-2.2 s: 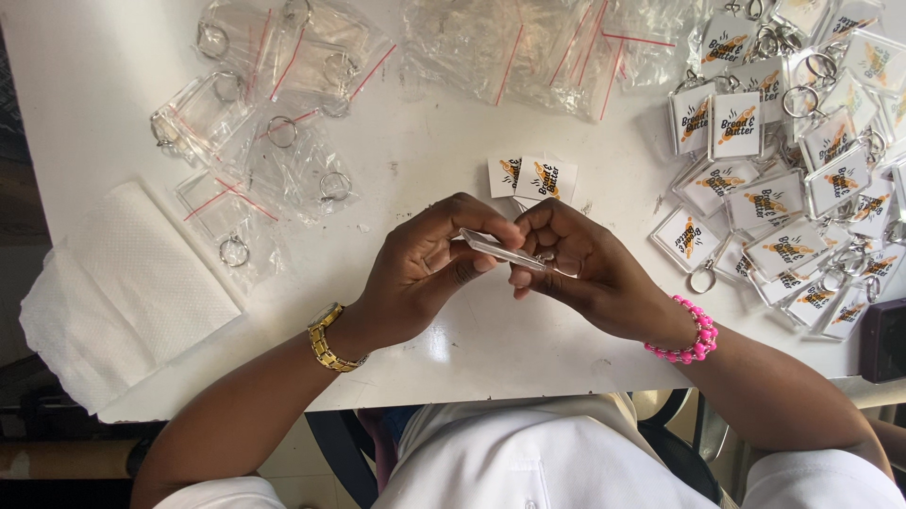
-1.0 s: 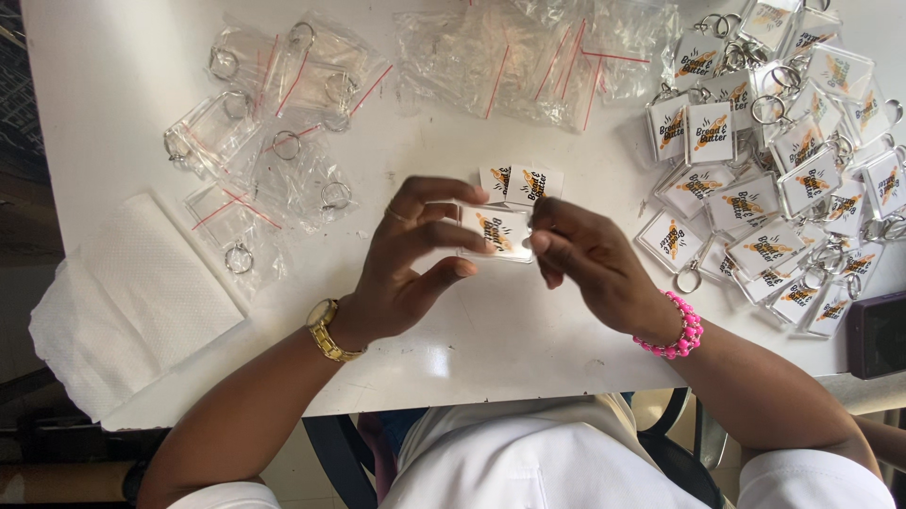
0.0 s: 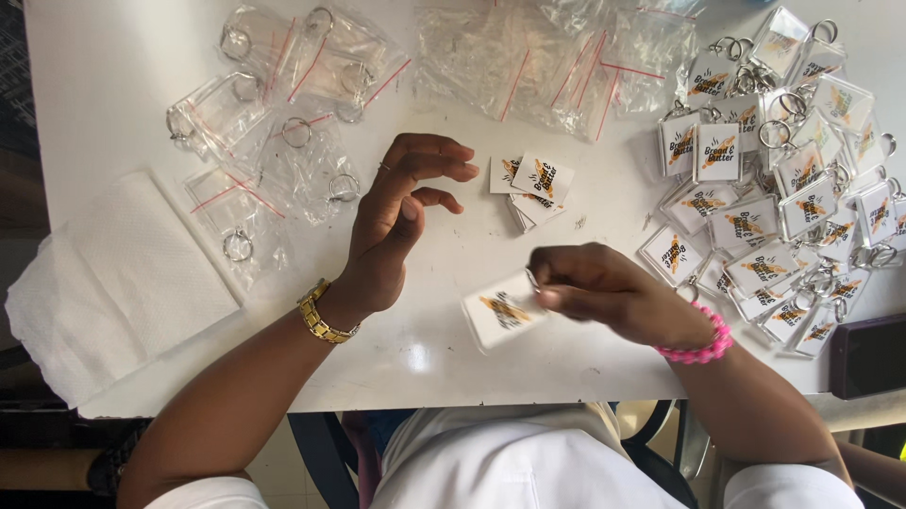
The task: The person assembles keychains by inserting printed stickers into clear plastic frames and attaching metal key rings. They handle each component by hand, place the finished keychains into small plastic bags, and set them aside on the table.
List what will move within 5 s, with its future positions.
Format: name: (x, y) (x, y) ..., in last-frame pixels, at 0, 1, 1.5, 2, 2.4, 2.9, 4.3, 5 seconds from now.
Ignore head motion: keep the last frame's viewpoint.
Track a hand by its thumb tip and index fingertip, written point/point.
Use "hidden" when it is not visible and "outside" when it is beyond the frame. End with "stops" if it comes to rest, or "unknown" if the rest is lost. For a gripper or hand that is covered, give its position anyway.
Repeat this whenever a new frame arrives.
clear keychain with printed logo: (504, 310) (508, 288) (511, 257) (505, 242) (507, 248) (492, 227) (507, 229) (518, 240)
left hand: (407, 199)/(473, 170) (406, 197)/(476, 171) (515, 286)/(523, 227) (486, 238)/(520, 266) (506, 256)/(528, 262) (495, 234)/(515, 219) (489, 236)/(513, 212) (510, 260)/(516, 243)
right hand: (542, 295)/(549, 314) (541, 278)/(541, 275) (544, 237)/(552, 266) (521, 263)/(546, 228) (490, 287)/(526, 224) (519, 274)/(580, 218) (509, 275)/(517, 259) (522, 248)/(537, 224)

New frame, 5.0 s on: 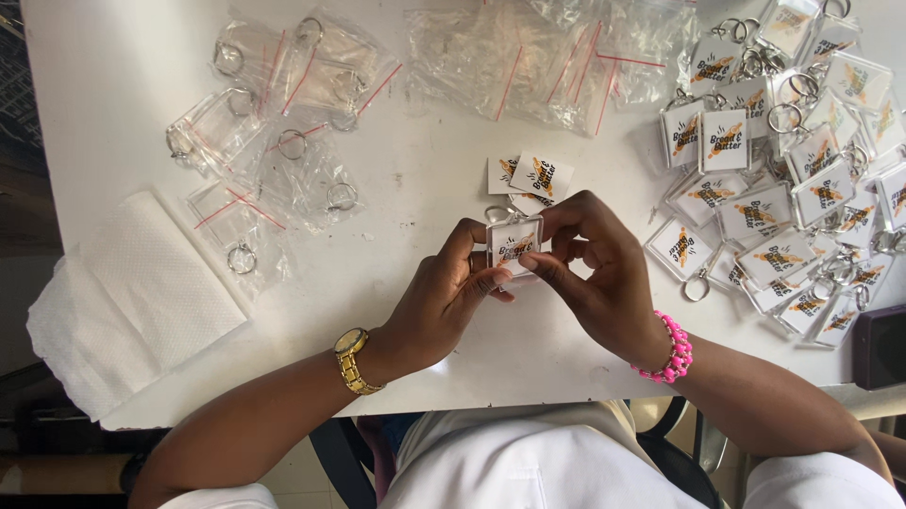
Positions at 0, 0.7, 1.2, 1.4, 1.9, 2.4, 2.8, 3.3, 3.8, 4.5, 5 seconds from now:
clear keychain with printed logo: (515, 246) (523, 253) (521, 263) (520, 268) (516, 246) (514, 250) (514, 246) (524, 280) (527, 257) (523, 261) (639, 223)
left hand: (507, 267)/(513, 248) (507, 272)/(509, 227) (505, 281)/(505, 248) (505, 282)/(504, 252) (504, 274)/(501, 215) (514, 277)/(501, 216) (512, 272)/(509, 247) (499, 286)/(508, 287) (502, 262)/(506, 256) (500, 270)/(504, 260) (521, 270)/(525, 233)
right hand: (520, 254)/(534, 228) (532, 250)/(529, 253) (534, 254)/(531, 263) (536, 257)/(531, 266) (525, 263)/(525, 254) (523, 260)/(519, 260) (522, 255)/(522, 259) (504, 282)/(519, 282) (515, 264)/(519, 235) (548, 265)/(546, 273) (676, 252)/(687, 260)

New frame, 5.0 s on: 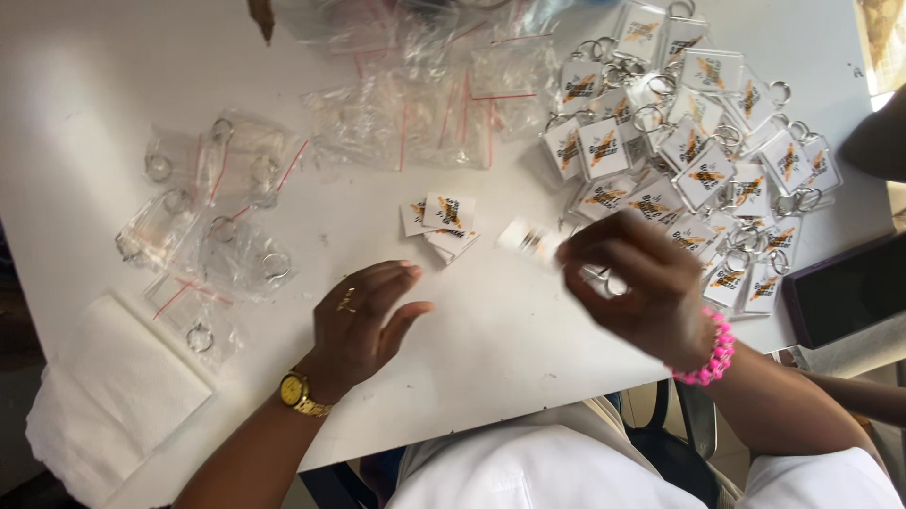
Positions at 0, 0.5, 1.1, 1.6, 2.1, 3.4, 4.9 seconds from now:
clear keychain with printed logo: (531, 240) (621, 154) (605, 148) stops
stack of printed logo stickers: (440, 223) (440, 223) (440, 223) (440, 223) (440, 223) (452, 241) (454, 275)
left hand: (424, 306)/(417, 273) (408, 314)/(410, 266) (400, 300)/(403, 258) (417, 307)/(420, 262) (401, 268)/(379, 228) (428, 292)/(435, 253) (440, 305)/(428, 248)
right hand: (557, 263)/(566, 269) (647, 167)/(650, 178) (650, 172)/(650, 163) (560, 277)/(569, 278) (438, 280)/(447, 282) (444, 263)/(438, 222) (449, 307)/(434, 264)

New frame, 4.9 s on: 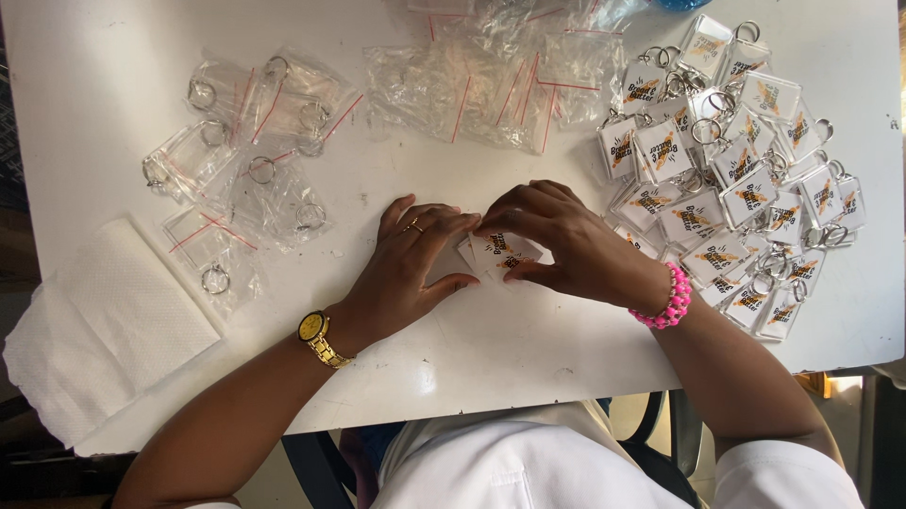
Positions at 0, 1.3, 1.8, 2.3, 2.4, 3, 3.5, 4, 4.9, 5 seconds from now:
stack of printed logo stickers: (494, 252) (478, 242) (480, 242) (478, 231) (479, 234) (481, 235) (485, 228) (526, 195) (521, 188) (521, 188)
single printed logo sticker: hidden hidden hidden (485, 222) (487, 228) (489, 226) (565, 182) (552, 159) (522, 184) (522, 184)
left hand: (476, 279)/(477, 219) (471, 265)/(478, 220) (469, 264)/(478, 217) (466, 260)/(469, 200) (467, 261)/(469, 211) (467, 259)/(472, 220) (469, 250)/(465, 235) (509, 217)/(514, 198) (275, 197)/(243, 169) (256, 187)/(242, 167)
right hand: (492, 280)/(481, 236) (482, 258)/(485, 225) (488, 236)/(490, 232) (493, 233)/(486, 193) (490, 234)/(483, 195) (490, 234)/(489, 213) (586, 178)/(584, 182) (547, 169)/(571, 155) (505, 246)/(478, 252) (498, 243)/(474, 252)

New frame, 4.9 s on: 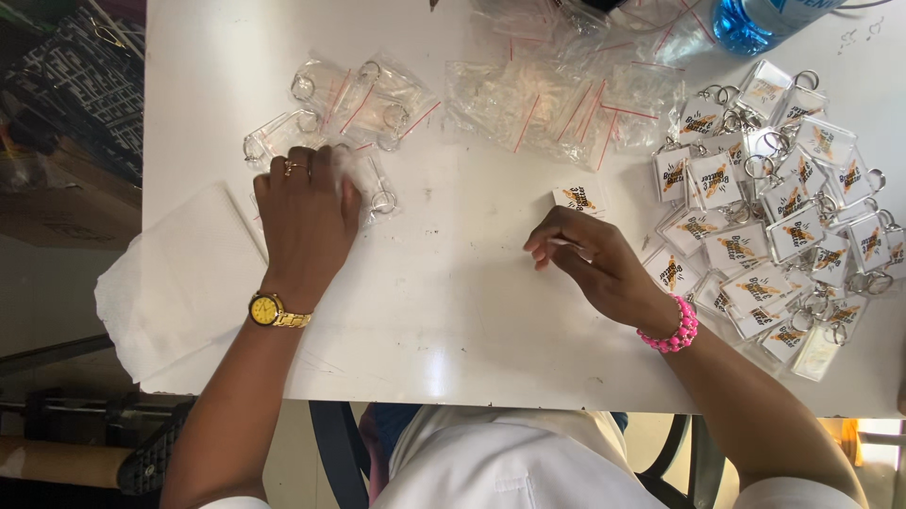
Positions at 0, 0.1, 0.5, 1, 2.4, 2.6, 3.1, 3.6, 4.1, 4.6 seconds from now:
zip bag with blank keychain: (337, 173) (339, 166) (527, 235) (526, 252) (544, 227) (539, 228) (558, 232) (534, 231) (538, 227) (529, 235)
left hand: (352, 182)/(328, 154) (337, 171)/(329, 152) (515, 243)/(526, 234) (514, 253)/(512, 238) (505, 235)/(502, 239) (501, 230)/(496, 234) (506, 240)/(508, 236) (504, 243)/(502, 252) (502, 245)/(502, 239) (506, 261)/(504, 250)
right hand: (555, 248)/(530, 250) (549, 245)/(526, 251) (544, 241)/(539, 217) (549, 228)/(546, 242) (576, 220)/(581, 219) (583, 223)/(581, 239) (604, 209)/(590, 230) (563, 219)/(560, 229) (568, 220)/(573, 223) (555, 225)/(555, 230)

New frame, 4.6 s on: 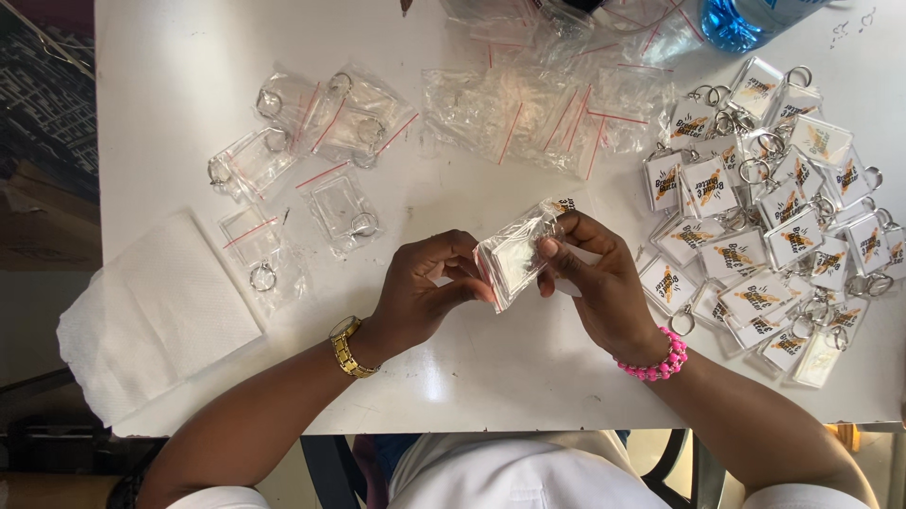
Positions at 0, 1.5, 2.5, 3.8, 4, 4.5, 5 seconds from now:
zip bag with blank keychain: (517, 254) (515, 258) (516, 257) (513, 263) (512, 262) (513, 263) (505, 272)
left hand: (493, 285)/(491, 272) (468, 253)/(486, 264) (466, 254)/(485, 268) (474, 257)/(487, 269) (476, 260)/(481, 263) (482, 268)/(475, 277) (505, 284)/(493, 294)
right hand: (543, 242)/(543, 247) (540, 242)/(540, 249) (542, 242)/(541, 249) (533, 251)/(533, 257) (532, 250)/(534, 258) (534, 247)/(560, 226) (503, 306)/(508, 298)

